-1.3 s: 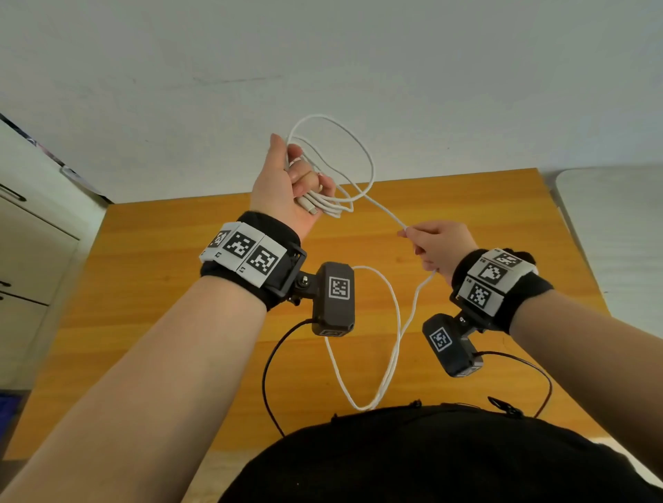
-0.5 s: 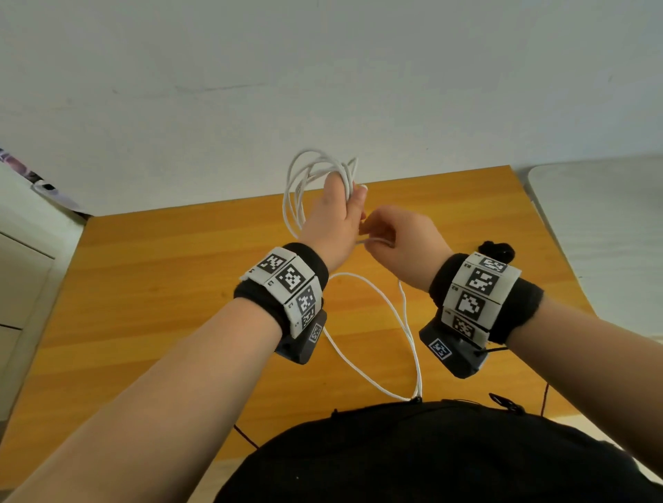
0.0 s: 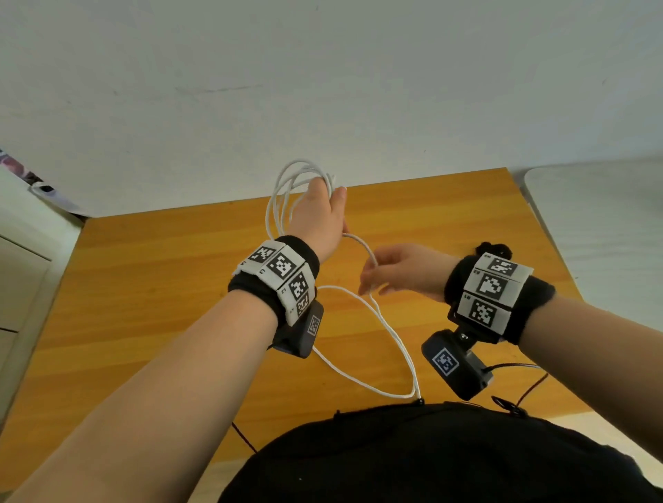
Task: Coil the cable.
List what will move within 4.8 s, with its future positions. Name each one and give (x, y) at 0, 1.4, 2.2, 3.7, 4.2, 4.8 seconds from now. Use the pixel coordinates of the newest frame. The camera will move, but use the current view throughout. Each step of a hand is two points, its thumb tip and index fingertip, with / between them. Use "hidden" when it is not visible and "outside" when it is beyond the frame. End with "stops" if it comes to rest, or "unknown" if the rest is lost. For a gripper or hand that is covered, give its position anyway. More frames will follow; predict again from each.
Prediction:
white cable: (300, 187) (373, 238) (386, 237) (342, 198) (346, 200) (337, 190)
left hand: (344, 182)/(338, 199) (357, 176)/(361, 211) (368, 182)/(382, 218) (340, 171)/(343, 197) (372, 201)/(365, 220) (349, 183)/(351, 207)
right hand: (359, 278)/(358, 277) (402, 193)/(365, 202) (387, 214)/(396, 234) (381, 266)/(367, 262) (375, 269)/(374, 249) (371, 274)/(367, 277)

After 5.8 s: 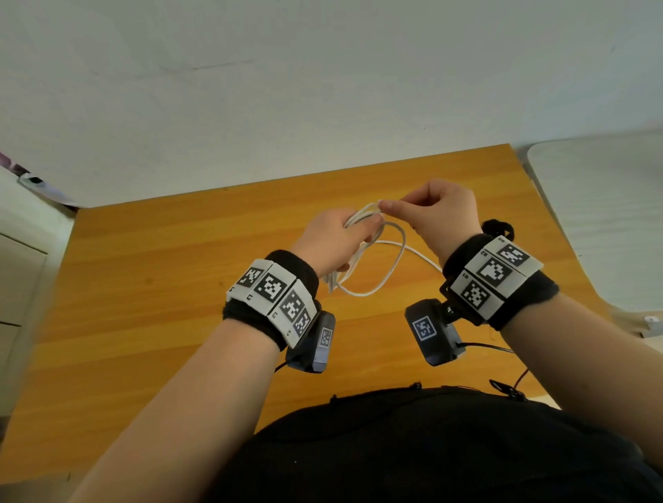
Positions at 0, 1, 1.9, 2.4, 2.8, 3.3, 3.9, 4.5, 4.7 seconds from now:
white cable: (360, 247) (359, 218) (313, 184) (311, 175) (314, 185) (296, 183) (358, 209) (371, 247) (371, 239)
left hand: (381, 212)/(370, 240) (328, 168)/(332, 199) (266, 145)/(285, 166) (319, 174)/(317, 186) (351, 187)/(351, 200) (328, 174)/(333, 195) (382, 204)/(369, 218) (372, 210)/(364, 232) (357, 195)/(353, 219)
right hand: (378, 198)/(402, 204) (391, 180)/(391, 191) (377, 231)/(381, 234) (367, 235)/(351, 236) (353, 223)/(377, 200) (358, 227)/(366, 233) (378, 189)/(382, 199) (382, 189)/(391, 201) (393, 191)/(394, 207)

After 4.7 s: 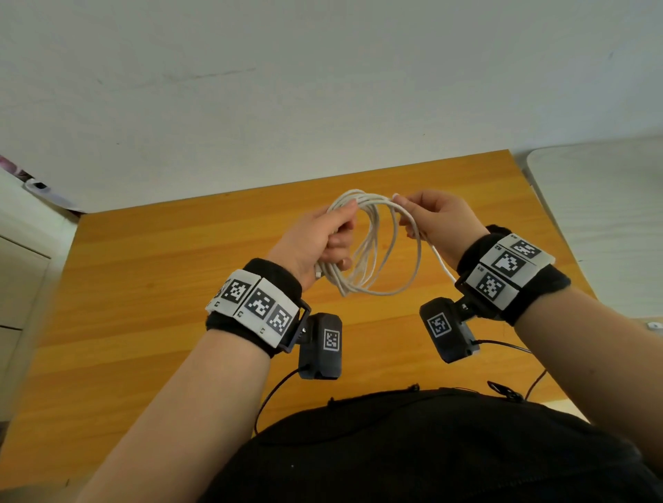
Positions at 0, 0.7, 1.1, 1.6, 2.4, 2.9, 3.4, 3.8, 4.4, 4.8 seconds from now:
white cable: (370, 244) (355, 200) (351, 199) (335, 188) (343, 193) (345, 205) (359, 229) (364, 232) (361, 271) (364, 286)
left hand: (356, 200)/(351, 225) (301, 164)/(319, 187) (316, 164)/(331, 188) (326, 166)/(338, 183) (351, 178)/(354, 195) (345, 182)/(355, 186) (355, 193)/(366, 210) (363, 198)/(373, 206) (383, 255)/(377, 254) (385, 267)/(385, 260)
right hand: (391, 196)/(393, 213) (390, 240)/(381, 246) (382, 240)/(378, 237) (390, 257)/(372, 243) (376, 251)/(369, 260) (384, 255)/(369, 257) (372, 236)/(369, 239) (378, 223)/(380, 207) (379, 238)/(363, 201) (383, 256)/(376, 249)

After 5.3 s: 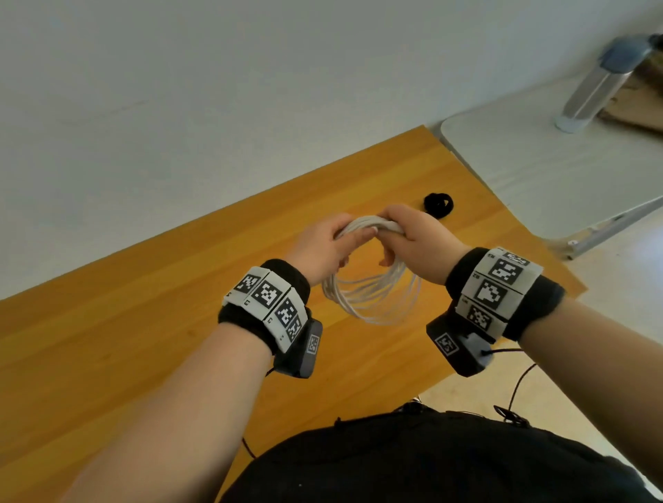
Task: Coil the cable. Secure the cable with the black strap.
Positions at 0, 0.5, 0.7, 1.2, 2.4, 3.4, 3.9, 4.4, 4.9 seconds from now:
white cable: (368, 275) (390, 258) (406, 241) (429, 237) (390, 244) (384, 261) (386, 261) stops
black strap: (438, 204) (438, 204) (438, 204) (438, 204) (403, 218) (388, 239) (391, 241) (396, 244) (390, 233)
left hand: (374, 226)/(364, 238) (384, 204)/(386, 223) (402, 192)/(402, 209) (413, 201)/(418, 214) (365, 194)/(376, 211) (373, 214)/(378, 227) (379, 209)/(378, 218) (374, 208)/(373, 216) (379, 208)/(376, 215)
right hand: (372, 226)/(373, 234) (396, 209)/(391, 213) (411, 181)/(405, 199) (449, 183)/(442, 195) (393, 209)/(385, 208) (384, 214)/(367, 203) (385, 213)/(370, 200) (388, 213)/(370, 203) (388, 207)/(380, 202)

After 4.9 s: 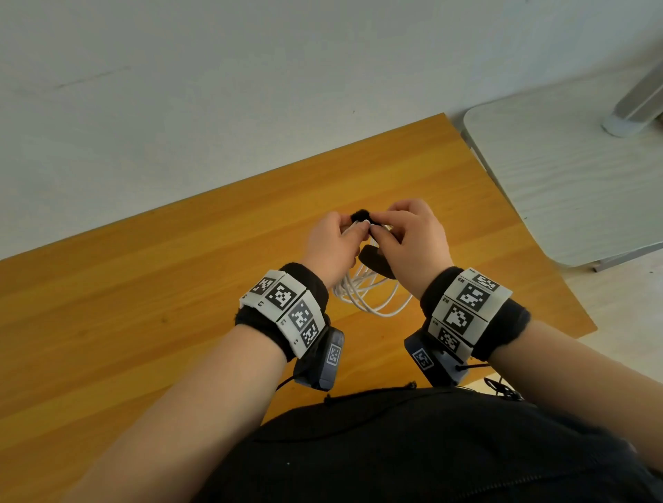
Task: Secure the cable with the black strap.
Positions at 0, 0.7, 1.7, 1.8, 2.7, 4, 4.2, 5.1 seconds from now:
white cable: (370, 282) (366, 279) (366, 284) (369, 287) (371, 268) (355, 275) (354, 286) (362, 279)
black strap: (373, 249) (369, 250) (364, 252) (365, 255) (374, 216) (375, 193) (364, 197) (357, 224)
left hand: (364, 219)/(363, 225) (353, 218)/(354, 230) (363, 219)/(360, 232) (366, 221)/(365, 236) (381, 217)/(377, 210) (372, 230)/(361, 230) (373, 242)/(359, 248) (341, 236)/(348, 233)
right hand: (373, 220)/(367, 212) (366, 230)/(357, 211) (372, 228)/(362, 216) (371, 230)/(370, 223) (372, 224)/(376, 219) (378, 206)/(383, 195) (367, 216)/(370, 197) (360, 224)/(361, 225)

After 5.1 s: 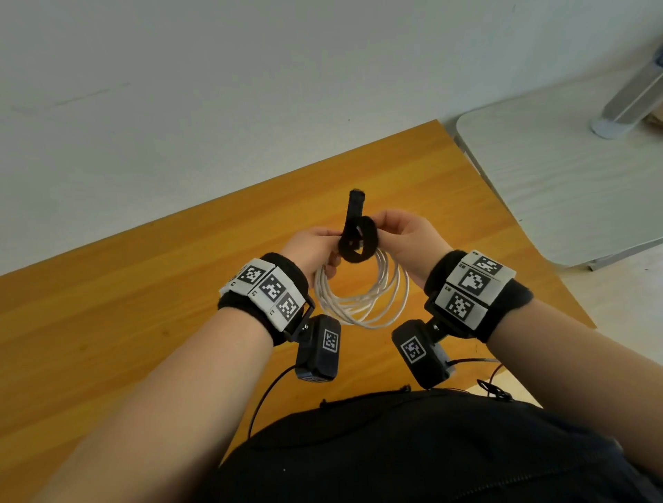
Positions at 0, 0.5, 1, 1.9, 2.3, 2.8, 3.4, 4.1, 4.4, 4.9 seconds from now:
white cable: (363, 285) (364, 277) (347, 271) (334, 255) (333, 257) (326, 239) (340, 263) (337, 271) (336, 286) (333, 281)
black strap: (356, 230) (360, 239) (343, 235) (345, 230) (344, 229) (335, 223) (350, 243) (347, 242) (348, 235) (335, 226)
left hand: (340, 243)/(347, 240) (347, 228)/(348, 225) (341, 213)/(338, 210) (319, 200)/(320, 198) (309, 202)/(309, 200) (298, 186)/(299, 187) (340, 211)/(336, 200) (340, 225)/(345, 214) (348, 242)/(341, 230) (332, 229)/(323, 224)
right hand: (359, 231)/(360, 232) (367, 236)/(366, 234) (344, 245)/(358, 233) (374, 243)/(349, 229) (359, 222)/(355, 241) (375, 226)/(374, 231) (337, 223)/(344, 217) (356, 212)/(343, 209) (349, 214)/(360, 197) (331, 221)/(337, 205)

